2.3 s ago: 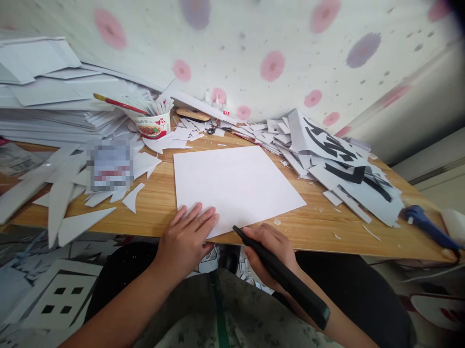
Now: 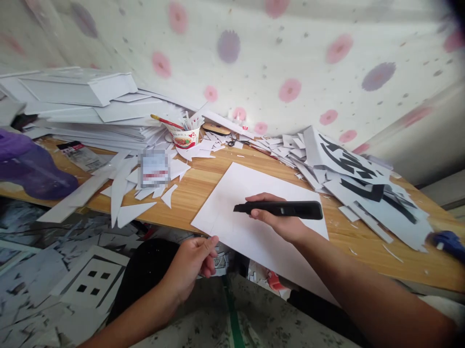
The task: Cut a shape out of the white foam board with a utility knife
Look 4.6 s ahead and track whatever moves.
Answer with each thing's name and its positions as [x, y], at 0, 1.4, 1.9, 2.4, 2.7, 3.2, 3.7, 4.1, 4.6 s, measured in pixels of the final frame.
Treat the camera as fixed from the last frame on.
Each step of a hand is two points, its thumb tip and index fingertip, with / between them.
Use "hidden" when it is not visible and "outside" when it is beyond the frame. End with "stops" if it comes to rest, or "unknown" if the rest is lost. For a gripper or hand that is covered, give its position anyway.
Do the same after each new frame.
black utility knife: [280, 209] [265, 212] [267, 214] [261, 219] [259, 220] [260, 226] [263, 226] [270, 229] [279, 220]
left hand: [219, 232]/[214, 251] [230, 244]/[229, 245] [226, 242]/[224, 247] [219, 239]/[219, 251] [220, 240]/[222, 249] [221, 235]/[223, 240] stops
right hand: [252, 211]/[247, 201] [241, 217]/[236, 208] [242, 222]/[236, 212] [235, 227]/[228, 215] [234, 228]/[225, 216] [235, 234]/[221, 221] [239, 234]/[226, 222] [245, 235]/[231, 226] [252, 228]/[241, 218]

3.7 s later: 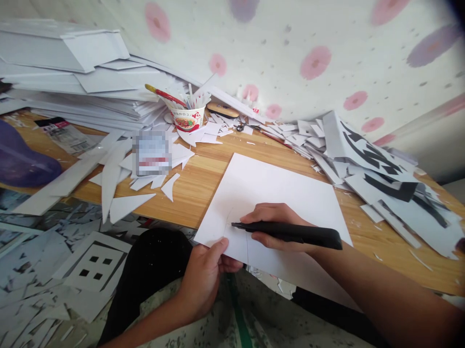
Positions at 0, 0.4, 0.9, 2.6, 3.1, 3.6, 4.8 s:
white foam board: [273, 213] [274, 215] [273, 213] hidden hidden [281, 224] [268, 200]
black utility knife: [288, 232] [298, 237] [311, 227] [353, 275] [346, 272] [328, 271] [326, 255]
right hand: [256, 238]/[241, 224] [263, 240]/[247, 229] [273, 233]/[259, 221] [314, 258]/[304, 233] [308, 259]/[303, 234] [303, 266]/[301, 236] [313, 238]/[313, 219]

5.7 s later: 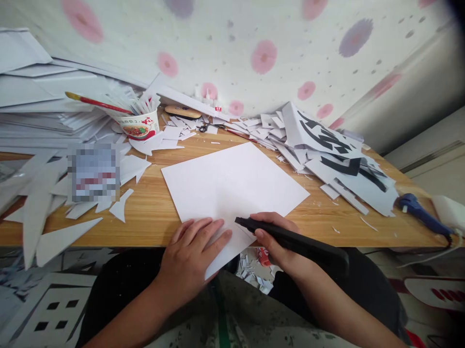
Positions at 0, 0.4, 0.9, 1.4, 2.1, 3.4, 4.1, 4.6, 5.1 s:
white foam board: [232, 193] [231, 193] [231, 194] [234, 196] [232, 195] [223, 200] [231, 197] stops
black utility knife: [293, 242] [289, 240] [289, 241] [321, 259] [314, 233] [237, 203] [244, 209] [250, 203] [250, 203]
left hand: [225, 257]/[232, 233] [218, 251]/[232, 233] [210, 246]/[230, 233] [208, 245]/[228, 233] [206, 265]/[217, 255] [173, 273]/[181, 266] [192, 262]/[203, 244] stops
right hand: [256, 230]/[251, 220] [253, 231]/[247, 222] [255, 235]/[246, 224] [280, 252]/[272, 243] [279, 227]/[275, 217] [216, 227]/[209, 220] [223, 228]/[217, 228] [232, 225]/[227, 223] [233, 224]/[228, 221]

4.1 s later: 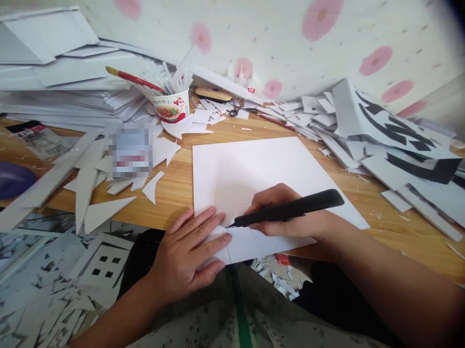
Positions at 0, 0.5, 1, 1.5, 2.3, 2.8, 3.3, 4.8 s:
white foam board: [265, 191] [267, 190] [267, 189] [267, 190] [268, 196] [269, 200] [268, 226] [262, 220]
black utility knife: [287, 210] [294, 203] [295, 202] [306, 199] [326, 209] [327, 222] [317, 232] [318, 228]
left hand: [218, 256]/[230, 239] [218, 255]/[230, 238] [218, 256]/[230, 238] [217, 255]/[229, 239] [237, 333]/outside [261, 260]/[268, 271] [240, 298]/[246, 282] [237, 274]/[234, 246]
right hand: [259, 228]/[252, 227] [270, 226]/[262, 222] [272, 225]/[263, 220] [281, 221]/[275, 217] [286, 207]/[290, 211] [287, 217]/[292, 222] [275, 227]/[277, 228] [274, 222]/[277, 225]

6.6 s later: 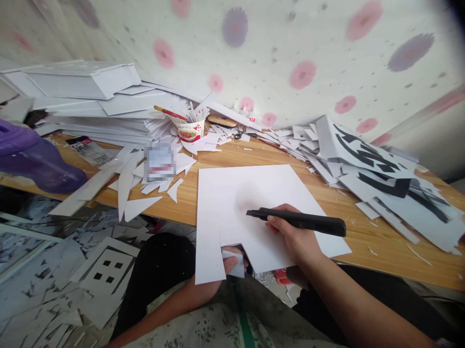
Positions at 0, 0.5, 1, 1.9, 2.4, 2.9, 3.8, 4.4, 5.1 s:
left hand: [236, 260]/[240, 258] [236, 247]/[237, 241] unknown

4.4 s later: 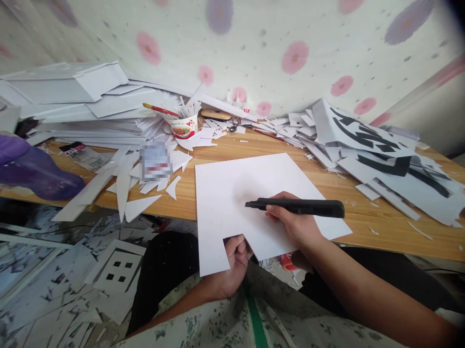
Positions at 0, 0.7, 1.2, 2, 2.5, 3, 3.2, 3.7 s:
white foam board: [259, 205] [260, 204] [259, 205] [253, 199] [248, 196] stops
black utility knife: [296, 206] [296, 205] [299, 206] [330, 236] [283, 282] [274, 275] [275, 275] [288, 254]
right hand: [266, 206]/[270, 208] [266, 207]/[268, 209] [265, 203]/[265, 209] [283, 244]/[284, 235] [256, 255]/[250, 248] [255, 252]/[248, 249] [255, 253]/[249, 250] [253, 242]/[249, 238]

